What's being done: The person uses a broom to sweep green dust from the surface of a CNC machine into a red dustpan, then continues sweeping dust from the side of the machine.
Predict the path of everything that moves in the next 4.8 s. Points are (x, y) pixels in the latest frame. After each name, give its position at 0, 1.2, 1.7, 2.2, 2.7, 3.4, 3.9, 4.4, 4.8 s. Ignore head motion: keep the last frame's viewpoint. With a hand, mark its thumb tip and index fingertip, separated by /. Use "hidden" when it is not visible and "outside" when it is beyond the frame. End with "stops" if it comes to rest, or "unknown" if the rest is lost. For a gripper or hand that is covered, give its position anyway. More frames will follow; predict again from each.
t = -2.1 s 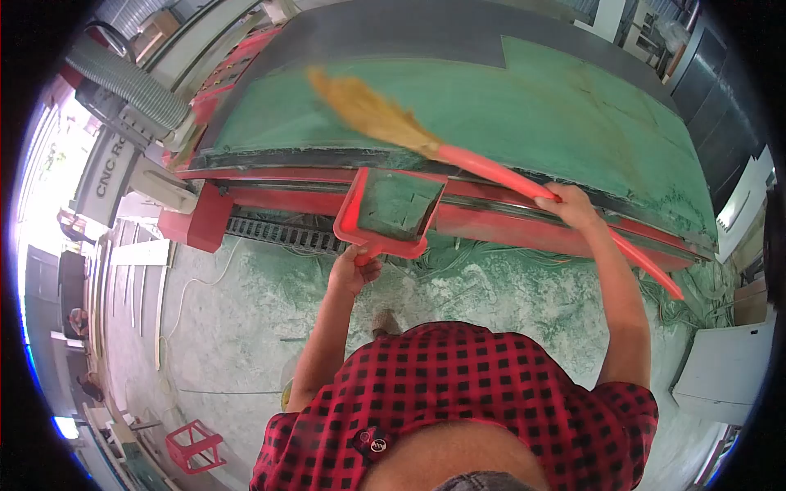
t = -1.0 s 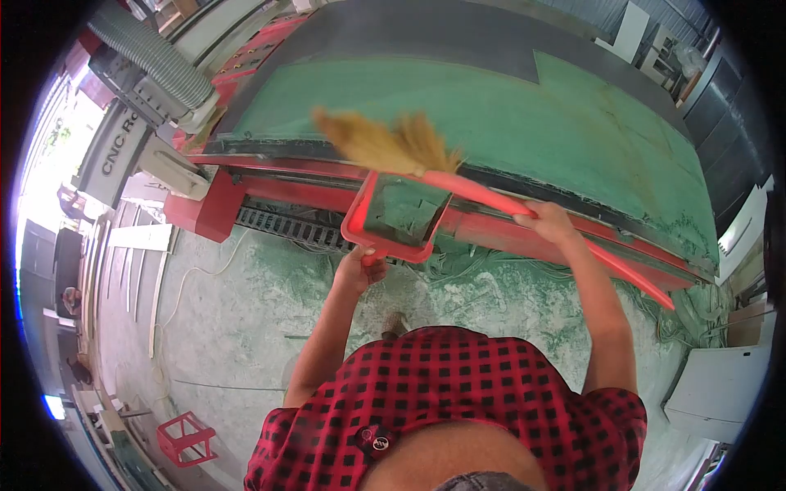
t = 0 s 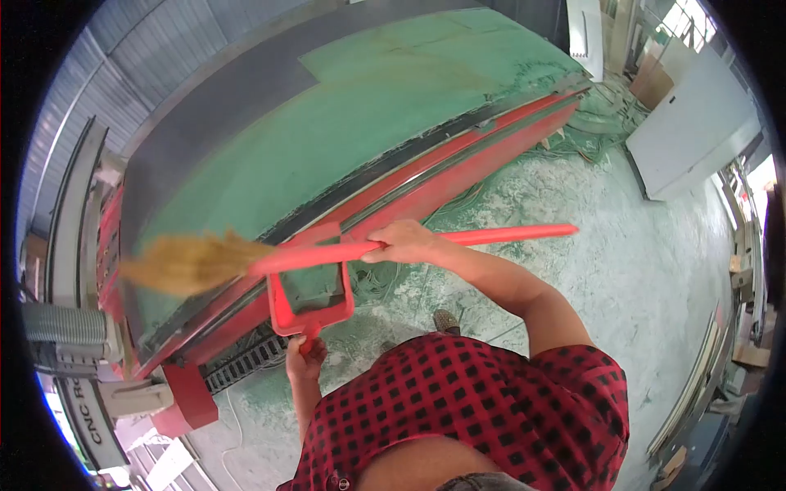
straw broom with red handle: (313, 255) (524, 109) (298, 161) (205, 275) (372, 162) (526, 102) (359, 79) (159, 230) (173, 244)
red dustpan: (311, 288) (409, 230) (356, 254) (311, 290) (336, 260) (378, 241) (334, 269) (287, 304) (274, 312)
left hand: (299, 337)/(308, 333) (398, 284)/(408, 283) (349, 305)/(359, 306) (313, 332)/(323, 329) (331, 317)/(341, 317) (368, 302)/(376, 302) (336, 326)/(345, 323) (303, 359)/(313, 354) (293, 366)/(300, 360)
right hand: (368, 262)/(374, 246) (555, 140)/(558, 152) (350, 187)/(362, 191) (238, 273)/(255, 268) (416, 170)/(422, 175) (549, 121)/(553, 132) (397, 118)/(399, 113) (187, 242)/(196, 239) (189, 250)/(199, 246)

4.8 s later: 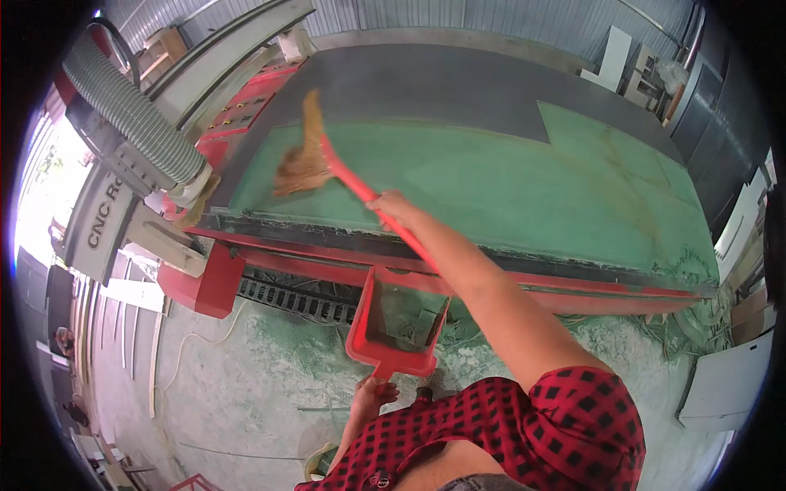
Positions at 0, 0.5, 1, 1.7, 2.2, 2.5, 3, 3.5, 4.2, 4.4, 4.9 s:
straw broom with red handle: (350, 180) (570, 208) (668, 262) (634, 264) (649, 278) (686, 283) (701, 298) (700, 310) (694, 322) (701, 314) (662, 218)
red dustpan: (399, 322) (450, 331) (524, 339) (558, 342) (585, 344) (590, 347) (607, 353) (612, 355) (615, 355) (618, 356) (621, 345)
left hand: (378, 379)/(386, 377) (415, 381)/(420, 380) (479, 385)/(479, 383) (518, 379)/(516, 383) (548, 378)/(545, 385) (554, 379)/(551, 386) (575, 381)/(570, 390) (580, 379)/(575, 383) (582, 379)/(579, 382) (587, 378)/(583, 381) (593, 362)/(589, 365)
right hand: (365, 203)/(373, 205) (575, 236)/(573, 245) (661, 278)/(658, 287) (640, 319)/(633, 317) (653, 318)/(649, 315) (681, 312)/(679, 313) (693, 332)/(688, 333) (690, 338)/(687, 340) (685, 356)/(683, 355) (691, 350)/(689, 348) (667, 262)/(661, 258)

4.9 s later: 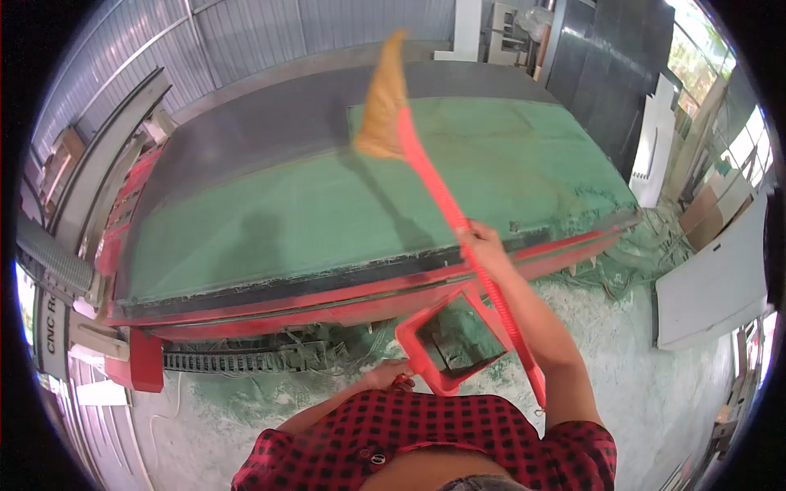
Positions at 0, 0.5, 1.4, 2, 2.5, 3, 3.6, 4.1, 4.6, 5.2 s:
straw broom with red handle: (431, 179) (317, 188) (563, 196) (478, 140) (410, 130) (522, 152) (547, 161) (395, 160) (495, 164) (584, 204)
red dustpan: (452, 340) (431, 316) (480, 304) (461, 296) (448, 295) (455, 295) (465, 294) (461, 296) (457, 297) (492, 299)
left hand: (410, 369)/(412, 372) (408, 343)/(406, 345) (441, 338)/(443, 344) (425, 337)/(424, 333) (418, 326)/(418, 319) (417, 330)/(419, 328) (422, 324)/(423, 327) unknown
right hand: (459, 229)/(456, 226) (343, 208)/(350, 212) (567, 221)/(566, 226) (491, 170)/(488, 175) (416, 147)/(419, 156) (517, 159)/(513, 168) (547, 193)/(547, 195) (420, 191)/(419, 195) (500, 188)/(498, 194) (585, 233)/(580, 237)

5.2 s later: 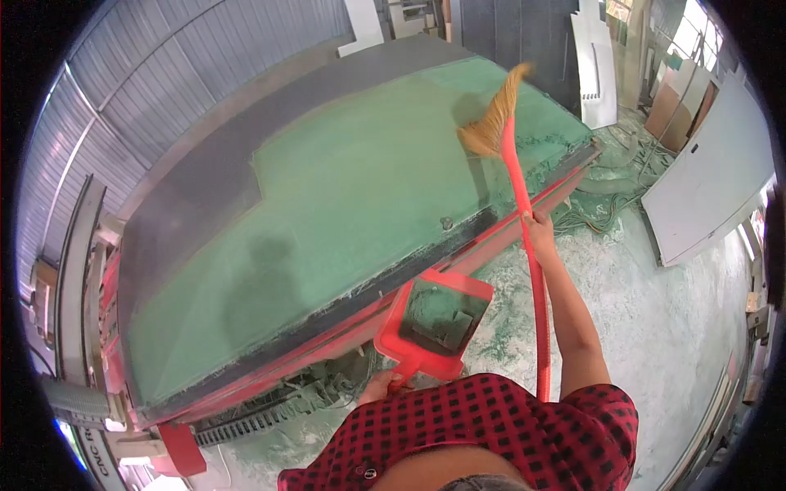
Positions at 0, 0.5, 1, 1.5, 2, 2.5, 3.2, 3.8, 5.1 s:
straw broom with red handle: (516, 176) (362, 231) (356, 259) (522, 197) (517, 219) (539, 222) (623, 154) (586, 177) (543, 126)
red dustpan: (434, 323) (425, 327) (422, 320) (430, 315) (444, 310) (480, 306) (538, 276) (557, 253) (557, 223)
left hand: (397, 375)/(406, 376) (397, 370)/(405, 371) (399, 371)/(408, 371) (405, 367)/(417, 367) (420, 368)/(430, 367) (450, 363)/(459, 362) (531, 334)/(531, 335) (558, 304)/(558, 302) (580, 264)/(576, 260)
right hand: (526, 211)/(523, 215) (415, 270)/(414, 262) (406, 283)/(406, 275) (536, 230)/(534, 229) (548, 274)/(543, 266) (561, 272)/(560, 266) (632, 194)/(631, 189) (613, 217)/(612, 204) (574, 141)/(566, 130)

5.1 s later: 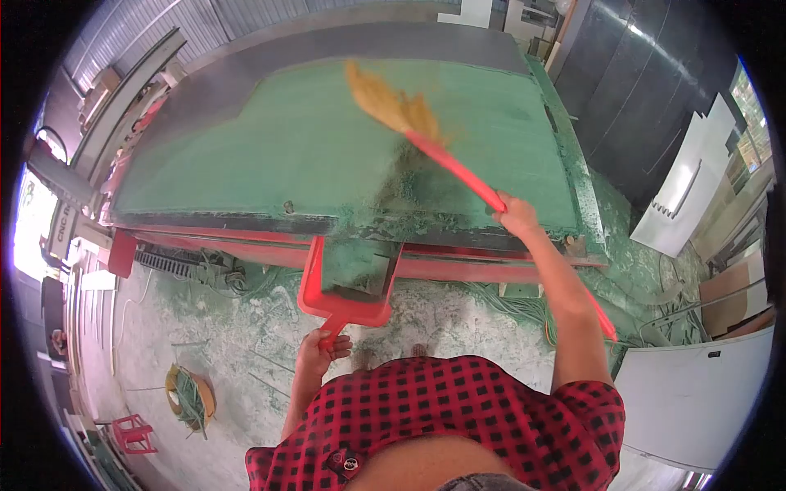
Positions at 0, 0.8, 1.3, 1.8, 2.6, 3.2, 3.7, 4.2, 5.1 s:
straw broom with red handle: (457, 169) (543, 138) (450, 124) (440, 193) (496, 194) (458, 249) (443, 293) (435, 220) (411, 270)
left hand: (324, 332)/(338, 328) (331, 333)/(344, 329) (332, 336)/(346, 333) (338, 325)/(351, 324) (337, 328)/(351, 323) (336, 321)/(351, 321) (333, 318)/(346, 322) (333, 319)/(344, 322) (324, 316)/(335, 315)
right hand: (495, 214)/(497, 193) (556, 181)/(560, 173) (487, 156)/(484, 146) (499, 230)/(493, 204) (531, 258)/(534, 237) (502, 306)/(506, 286) (483, 357)/(486, 333) (470, 283)/(475, 261) (482, 307)/(481, 291)

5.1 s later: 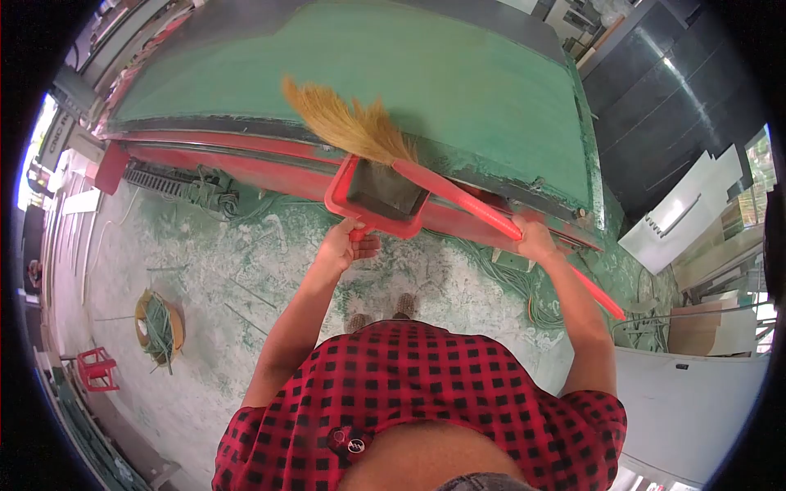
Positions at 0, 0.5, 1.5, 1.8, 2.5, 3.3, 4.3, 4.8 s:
straw broom with red handle: (454, 194) (437, 160) (465, 186) (489, 209) (513, 230) (554, 232) (490, 205) (443, 208)
red dustpan: (381, 194) (374, 195) (380, 199) (392, 201) stops
left hand: (359, 222)/(369, 225) (350, 221)/(363, 226) (356, 227)/(368, 230) (368, 231)/(380, 234) (376, 231)/(388, 236) stops
right hand: (516, 241)/(517, 226) (483, 224)/(496, 213) (491, 246)/(503, 249) (509, 277)/(510, 282) (515, 291)/(518, 299) (541, 294)/(543, 300) (491, 277)/(495, 279) (463, 279)/(476, 277)

